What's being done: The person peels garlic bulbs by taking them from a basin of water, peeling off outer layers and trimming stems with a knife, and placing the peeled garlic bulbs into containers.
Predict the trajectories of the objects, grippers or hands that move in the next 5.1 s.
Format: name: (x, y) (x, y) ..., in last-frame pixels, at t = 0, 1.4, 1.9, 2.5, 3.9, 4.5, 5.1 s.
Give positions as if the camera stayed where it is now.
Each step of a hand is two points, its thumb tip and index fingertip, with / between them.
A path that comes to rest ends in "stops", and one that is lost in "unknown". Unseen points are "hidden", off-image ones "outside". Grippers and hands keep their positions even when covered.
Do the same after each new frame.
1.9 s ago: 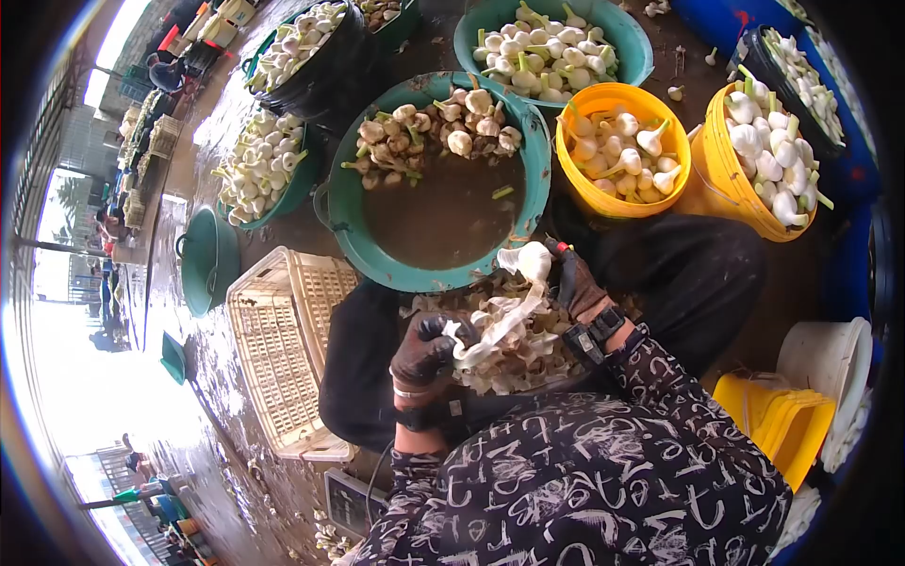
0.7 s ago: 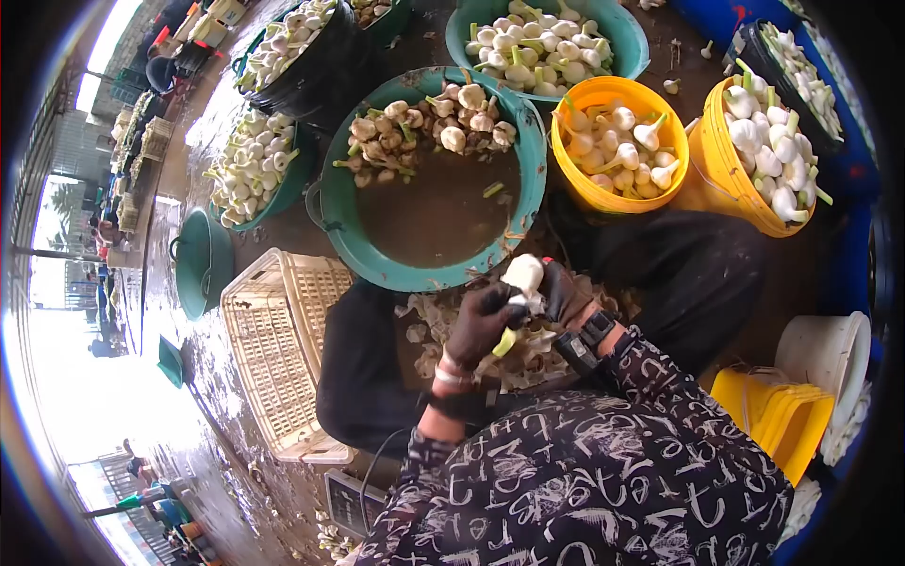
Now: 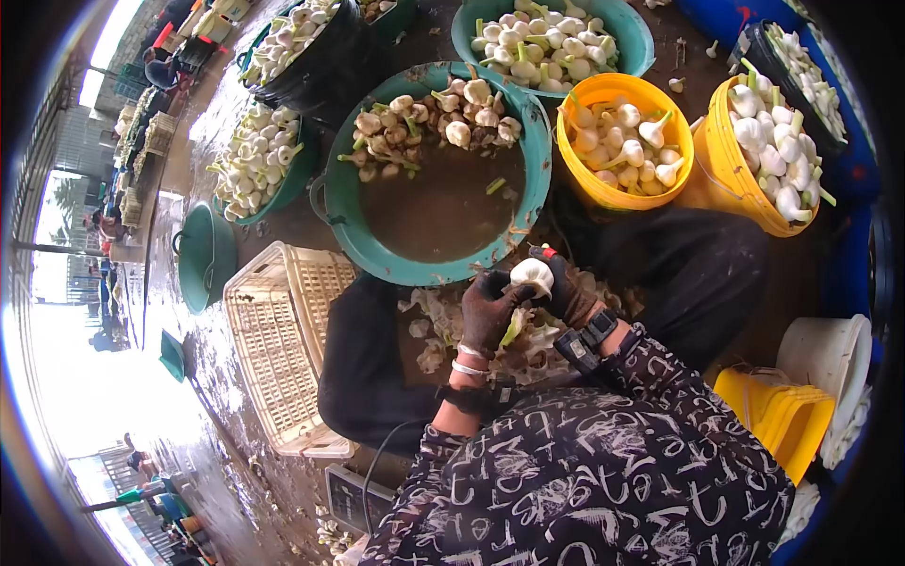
small knife with red band: (546, 253) (544, 261) (546, 261) (547, 266) (581, 83) (522, 251) (537, 289)
white garlic bulb: (530, 277) (515, 268) (517, 272) (519, 282) outside hidden hidden
garlic bulb with green stem: (458, 133) (458, 133) (458, 133) (458, 133) (454, 138) (496, 260) (525, 282)
left hand: (528, 289)/(515, 282) (516, 281)/(506, 286) (496, 280)/(497, 272) (502, 299)/(509, 296) (474, 148)/(456, 135) (519, 271)/(497, 245) (515, 291)/(510, 277)
right hand: (532, 257)/(515, 276) (537, 254)/(517, 266) (520, 284)/(509, 266) (533, 259)/(526, 265) (573, 82)/(567, 85) (512, 242)/(522, 249) (527, 292)/(520, 278)

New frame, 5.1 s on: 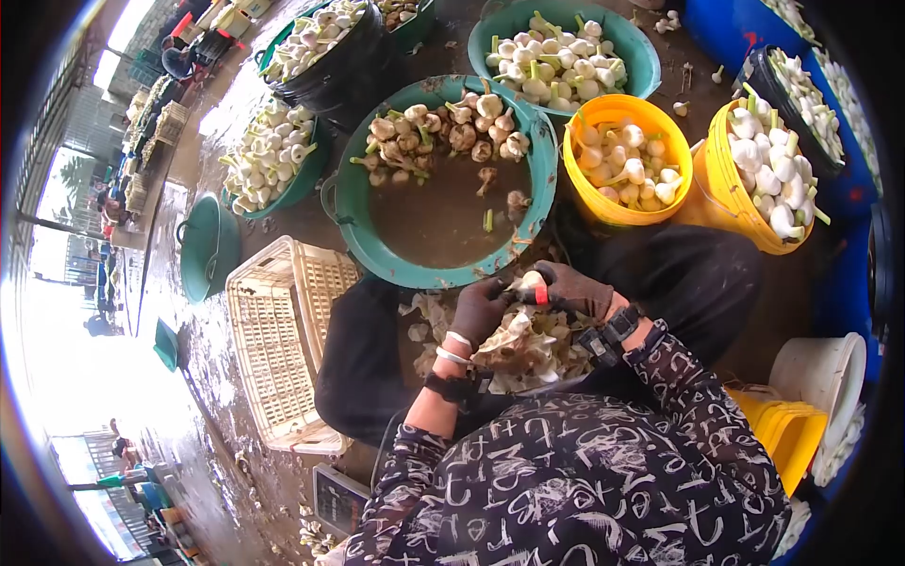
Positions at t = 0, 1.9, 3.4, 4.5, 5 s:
small knife with red band: (537, 294) (575, 231) (544, 265) (527, 300) (566, 241)
garlic bulb with green stem: (527, 284) (544, 254) (648, 162) stops
garlic bulb with long stem: (518, 202) (518, 202) (525, 275) (497, 280) (542, 252)
left hand: (516, 296)/(512, 283) (503, 259)/(493, 242) (534, 283)/(527, 264) (498, 289)/(495, 277) (516, 352)/(507, 344)
right hand: (528, 296)/(522, 283) (568, 223)/(541, 230) (538, 267)/(528, 274) (520, 294)/(514, 269) (557, 235)/(543, 244)

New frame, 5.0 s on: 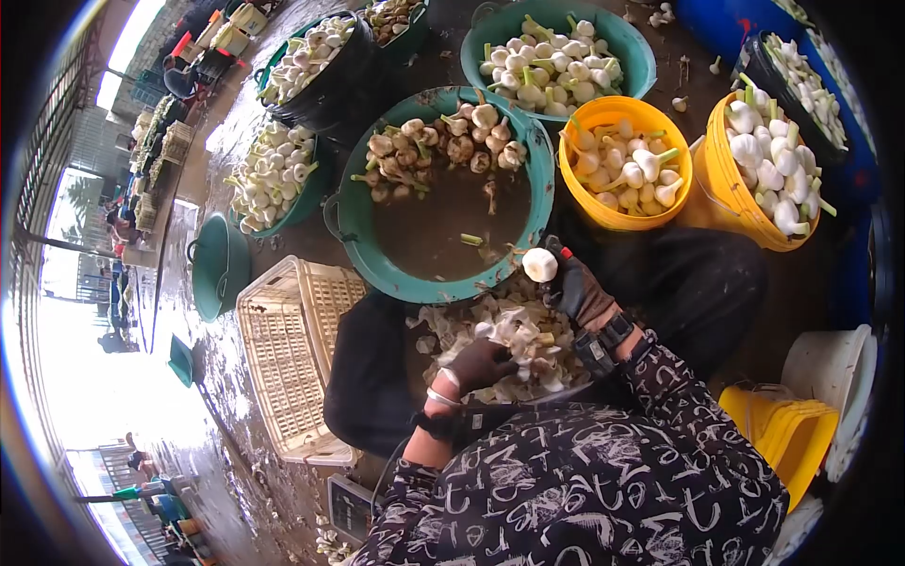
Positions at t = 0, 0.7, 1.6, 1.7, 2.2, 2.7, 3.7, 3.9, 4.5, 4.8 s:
small knife with red band: (563, 252) (613, 188) (536, 276) (535, 278) (551, 271) (530, 310) (542, 286) (544, 279) (536, 311) (554, 272)
garlic bulb with long stem: (539, 265) (541, 72) hidden hidden hidden hidden hidden hidden hidden hidden
garlic bulb with thin stem: (491, 188) (488, 189) (516, 284) (517, 287) (521, 288) (512, 295) (516, 300) (521, 295) (518, 299) (522, 285)
left hand: (517, 364)/(508, 356) (500, 207)/(477, 205) (525, 299)/(509, 266) (527, 306)/(516, 272) (532, 304)/(512, 272) (505, 295)/(505, 288) (528, 316)/(513, 285) (537, 313)/(509, 279) (506, 304)/(510, 300) (495, 302)/(500, 298)
right hand: (554, 247)/(540, 256) (598, 167)/(557, 177) (531, 264)/(534, 267) (527, 272)/(536, 275) (541, 277)/(522, 278) (519, 309)/(513, 284) (528, 285)/(529, 289) (530, 277)/(514, 290) (523, 309)/(512, 289) (538, 274)/(517, 270)

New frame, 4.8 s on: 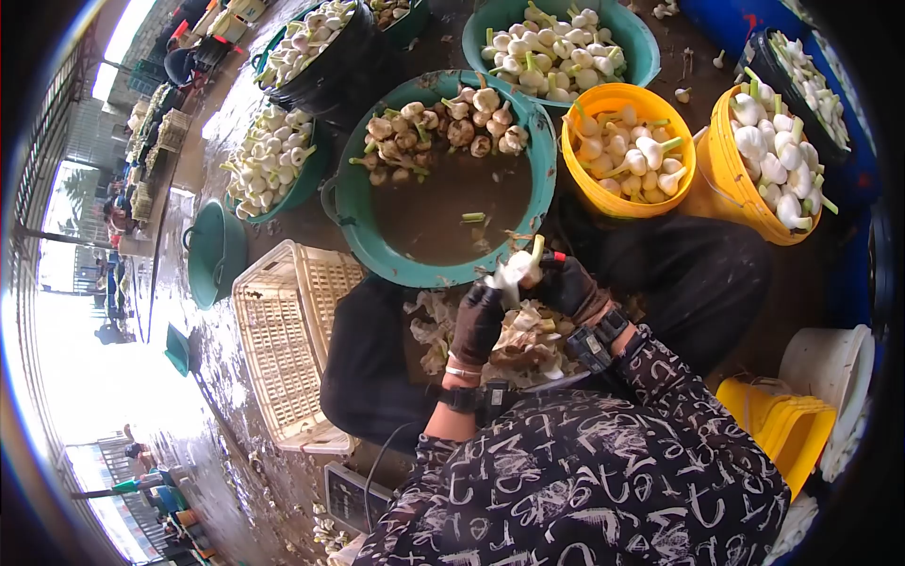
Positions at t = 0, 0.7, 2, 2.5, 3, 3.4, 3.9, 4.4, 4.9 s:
small knife with red band: (557, 256) (544, 261) (547, 259) (550, 256) (662, 125) (648, 148) (545, 52) (459, 125) (483, 191)
garlic bulb with thin stem: (525, 269) (526, 279) (533, 276) (536, 275) (627, 155) (601, 173) (601, 173) hidden hidden
left hand: (496, 286)/(501, 283) (515, 315)/(514, 305) (521, 295)/(520, 282) (513, 317)/(512, 303) (532, 314)/(517, 297) (510, 265)/(498, 256) (474, 101)/(448, 90) (417, 135)/(404, 128) (475, 235)/(458, 211)
right hand: (541, 259)/(519, 254) (535, 263)/(525, 263) (529, 279)/(528, 271) (532, 278)/(530, 269) (652, 122)/(643, 137) (645, 149)/(650, 146) (539, 49)/(534, 53) (456, 125)/(464, 108) (471, 192)/(482, 203)

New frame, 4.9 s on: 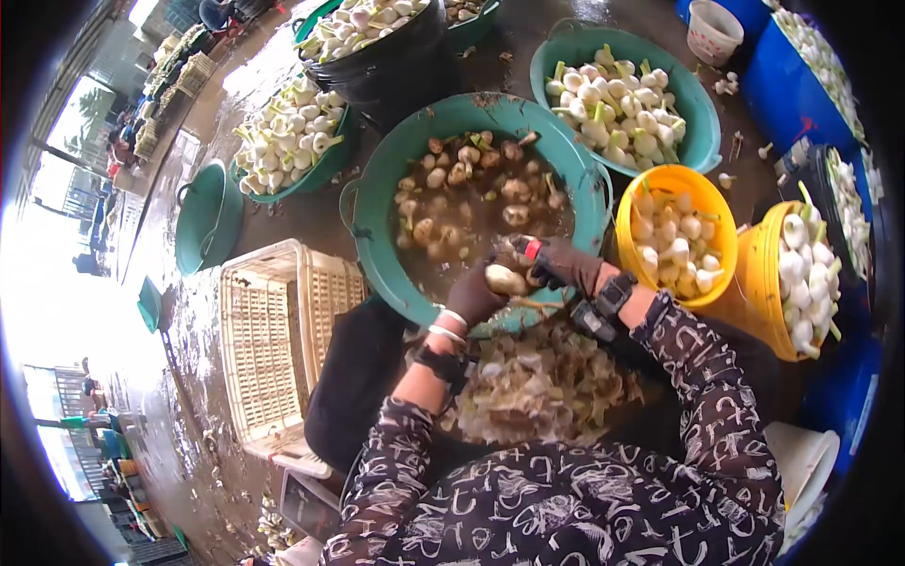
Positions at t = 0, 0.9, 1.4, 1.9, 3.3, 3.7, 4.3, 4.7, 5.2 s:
small knife with red band: (530, 249) (593, 392) (582, 389) (577, 381) (596, 372) (673, 395) (603, 385) (611, 331) (613, 326)
garlic bulb with thick green stem: (505, 279) (548, 361) (544, 371) (551, 363) (565, 365) (624, 369) (572, 377) (574, 337) (673, 280)
small garlic bulb: hidden hidden hidden hidden (518, 313) (518, 313) (518, 313) (518, 313) (502, 283)
left hand: (511, 294)/(495, 261) (573, 400)/(565, 368) (569, 405)/(557, 374) (548, 382)/(535, 361) (556, 389)/(555, 374) (602, 439)/(598, 431) (568, 417)/(568, 407) (527, 425)/(508, 412) (521, 295)/(504, 277)
right hand: (519, 249)/(524, 260) (582, 384)/(576, 372) (572, 385)/(574, 382) (571, 382)/(567, 367) (581, 365)/(575, 355) (662, 385)/(661, 373) (596, 376)/(593, 368) (601, 329)/(591, 331) (606, 309)/(580, 319)

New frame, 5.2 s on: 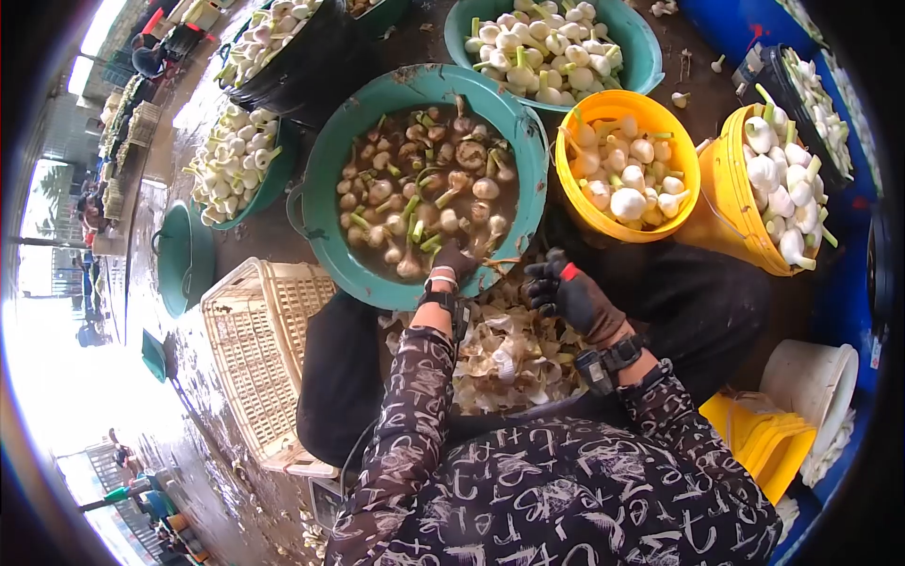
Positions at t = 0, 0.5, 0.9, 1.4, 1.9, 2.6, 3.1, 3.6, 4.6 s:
small knife with red band: (567, 272) (533, 305) (546, 326) (541, 356) (533, 327) (532, 307) (564, 217) (529, 316) (535, 333)
small garlic bulb: (455, 250) (509, 318) (517, 341) (516, 345) (506, 351) (505, 329) (530, 222) hidden hidden
garlic bulb with short green stem: hidden (443, 269) (443, 269) (443, 269) (443, 269) (443, 269) (457, 269) (507, 329) (513, 345)
left hand: (479, 258)/(460, 245) (520, 316)/(517, 299) (528, 340)/(518, 316) (508, 343)/(503, 320) (475, 336)/(481, 330) (446, 300)/(432, 285) (467, 267)/(462, 255) (530, 341)/(511, 310) (514, 347)/(513, 332)
right hand: (553, 255)/(530, 271) (519, 299)/(523, 305) (540, 320)/(520, 332) (522, 357)/(511, 328) (522, 326)/(516, 329) (522, 320)/(519, 324) (562, 210)/(537, 213) (517, 311)/(526, 310) (526, 334)/(517, 326)

